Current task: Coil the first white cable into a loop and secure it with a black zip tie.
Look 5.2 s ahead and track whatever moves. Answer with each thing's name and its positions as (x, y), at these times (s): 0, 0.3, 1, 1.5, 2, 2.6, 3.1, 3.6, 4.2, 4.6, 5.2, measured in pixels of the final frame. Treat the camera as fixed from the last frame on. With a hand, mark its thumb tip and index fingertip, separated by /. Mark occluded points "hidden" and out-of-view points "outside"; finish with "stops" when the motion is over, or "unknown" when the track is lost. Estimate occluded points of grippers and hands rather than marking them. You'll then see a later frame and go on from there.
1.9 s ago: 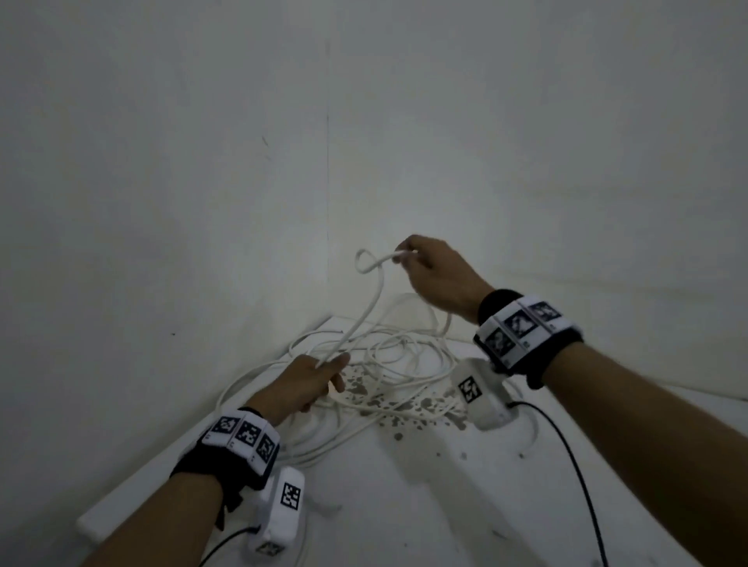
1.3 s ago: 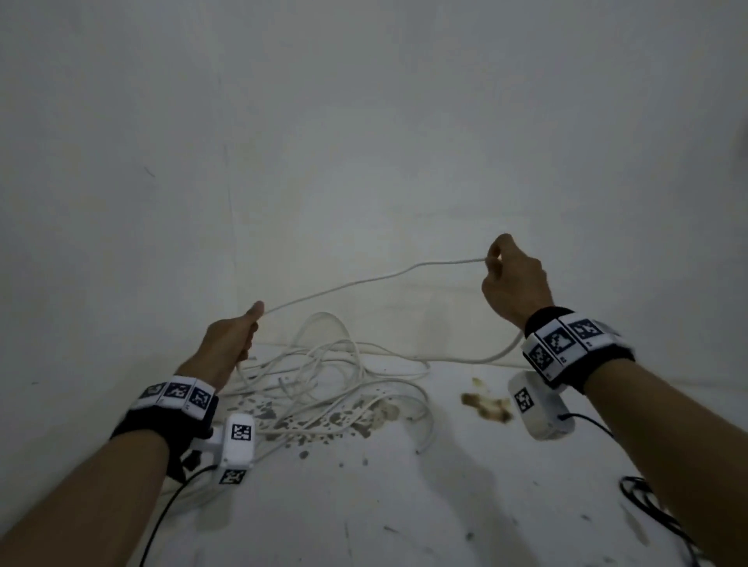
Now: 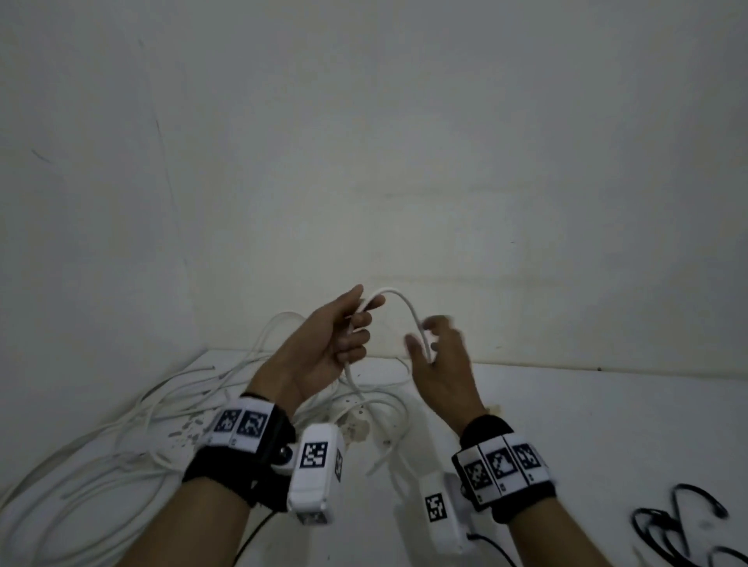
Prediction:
white cable: (392, 291) (382, 303) (349, 390) (387, 390) (398, 356) (380, 367) (409, 382) (385, 385) (404, 384) (410, 375) (409, 367)
left hand: (363, 293)/(381, 304) (339, 306)/(364, 301) (296, 330)/(307, 316) (388, 345)/(407, 355) (375, 336)/(366, 367) (343, 316)/(346, 364) (392, 328)/(369, 369) (377, 327)/(359, 374) (378, 323)/(352, 361) (378, 331)/(356, 371) (376, 336)/(347, 362)
right hand: (407, 337)/(414, 321) (415, 364)/(409, 377) (380, 423)/(395, 443) (386, 399)/(383, 405) (425, 407)/(413, 381) (380, 371)/(373, 341) (425, 364)/(420, 359) (395, 387)/(391, 389) (424, 383)/(428, 383) (393, 377)/(416, 364) (470, 324)/(482, 323)

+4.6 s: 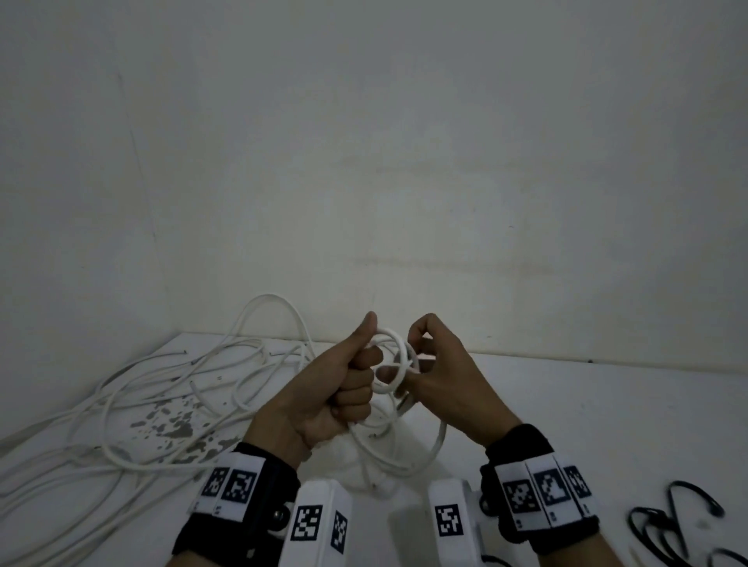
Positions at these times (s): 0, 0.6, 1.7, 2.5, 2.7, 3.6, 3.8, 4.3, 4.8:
white cable: (401, 365) (400, 355) (321, 327) (348, 217) (344, 217) (353, 274) (359, 283) (290, 222) (292, 218)
left hand: (367, 315)/(341, 359) (364, 321)/(331, 349) (297, 281)/(266, 311) (322, 147)/(305, 187) (309, 133)/(272, 171) (383, 285)/(325, 293) (387, 324)/(343, 316) (308, 233)/(295, 253) (277, 124)/(280, 154)
right hand: (382, 366)/(408, 352) (468, 310)/(482, 309) (463, 276)/(496, 296) (346, 165)/(367, 213) (376, 229)/(368, 290) (404, 115)/(386, 160) (403, 133)/(377, 171) (342, 118)/(360, 155) (299, 387)/(315, 382)

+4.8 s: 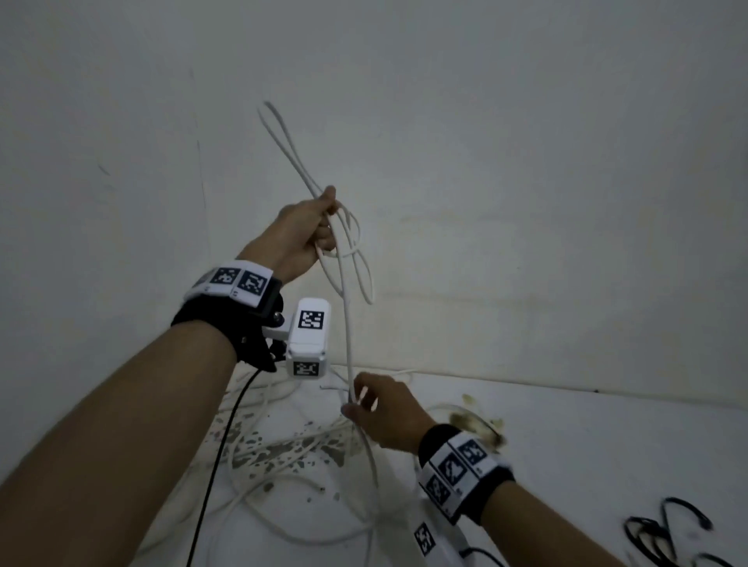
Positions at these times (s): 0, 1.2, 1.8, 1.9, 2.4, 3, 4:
white cable: (344, 263) (385, 292) (391, 278) (388, 276) (405, 292) (337, 314) (380, 340)
left hand: (336, 194)/(337, 216) (366, 252)/(366, 276) (355, 250)/(357, 266) (353, 248)/(361, 266) (352, 253)/(373, 281) (316, 265)/(314, 281) (371, 300)/(351, 327)
right hand: (343, 398)/(355, 395) (478, 321)/(489, 348) (527, 299)/(482, 290) (543, 304)/(492, 281) (422, 324)/(406, 322) (555, 390)/(536, 377) (373, 349)/(371, 346)

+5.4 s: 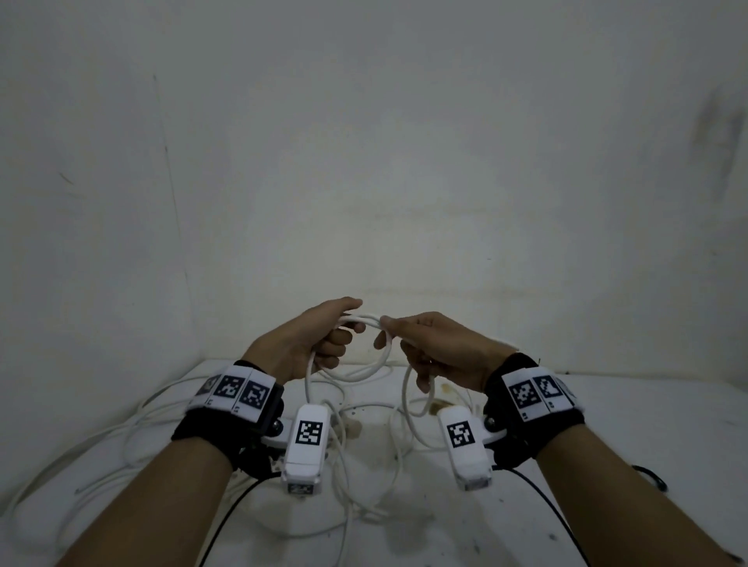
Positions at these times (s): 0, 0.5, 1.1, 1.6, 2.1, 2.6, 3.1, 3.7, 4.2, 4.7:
white cable: (386, 345) (410, 375) (397, 366) (352, 332) (391, 346) (402, 344) (401, 366) (418, 382) (335, 321) (347, 301)
left hand: (363, 304)/(351, 329) (386, 334)/(367, 351) (359, 332)/(369, 343) (302, 329)/(318, 320) (347, 322)/(374, 335) (363, 324)/(388, 339) (362, 320)/(351, 349) (383, 336)/(372, 364) (276, 304)/(284, 312) (332, 298)/(351, 316)
right hand: (382, 315)/(382, 345) (402, 338)/(404, 340) (405, 348)/(410, 368) (418, 369)/(400, 372) (396, 336)/(401, 342) (416, 333)/(415, 351) (410, 346)/(409, 371) (412, 329)/(408, 358) (409, 378)/(412, 402) (325, 339)/(325, 341)

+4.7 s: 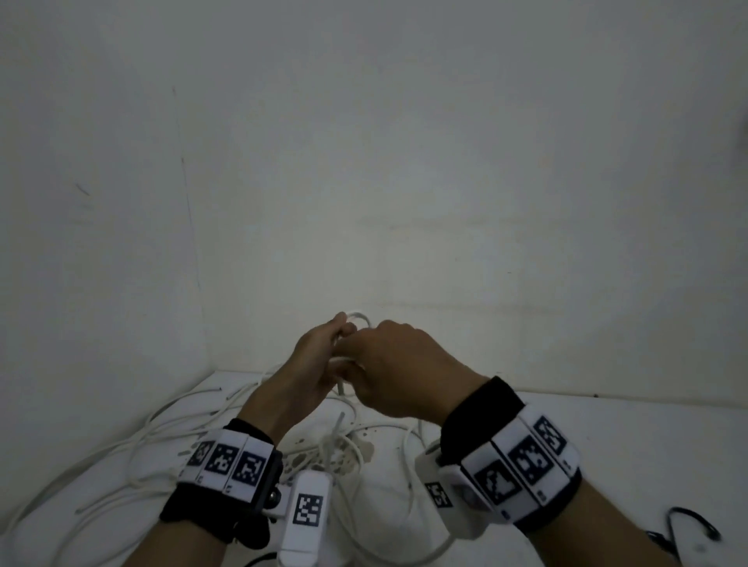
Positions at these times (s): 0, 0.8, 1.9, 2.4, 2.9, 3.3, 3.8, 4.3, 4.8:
white cable: (360, 318) (413, 358) (415, 362) (413, 353) (423, 347) (428, 371) (436, 390) (376, 367) (358, 369)
left hand: (344, 314)/(364, 334) (366, 304)/(355, 352) (371, 319)/(366, 351) (374, 308)/(369, 348) (394, 318)/(385, 352) (402, 324)/(376, 353) (416, 343)/(381, 370) (367, 320)/(346, 356) (335, 316)/(319, 350)
right hand: (336, 360)/(336, 361) (418, 327)/(418, 332) (435, 340)/(427, 336) (413, 363)/(415, 360) (431, 359)/(440, 356) (418, 362)/(409, 375) (437, 363)/(457, 364) (439, 364)/(460, 364) (454, 322)/(469, 335)

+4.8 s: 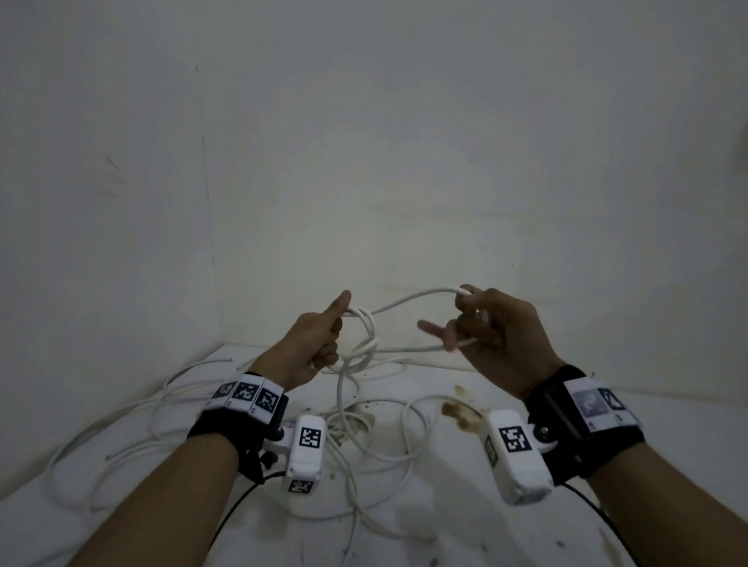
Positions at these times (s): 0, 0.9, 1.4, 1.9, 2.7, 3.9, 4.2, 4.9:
white cable: (369, 341) (347, 339) (330, 340) (323, 337) (335, 337) (402, 365) (419, 362) (397, 327)
left hand: (349, 294)/(333, 324) (337, 303)/(321, 338) (318, 298)/(287, 328) (300, 296)/(296, 331) (325, 298)/(307, 331) (380, 322)/(385, 338) (390, 315)/(396, 351) (324, 286)/(342, 321)
right hand: (459, 303)/(471, 315) (463, 309)/(527, 295) (484, 321)/(511, 340) (470, 324)/(473, 348) (454, 382)/(468, 389) (392, 316)/(391, 334) (405, 300)/(413, 315) (475, 421)/(473, 432)

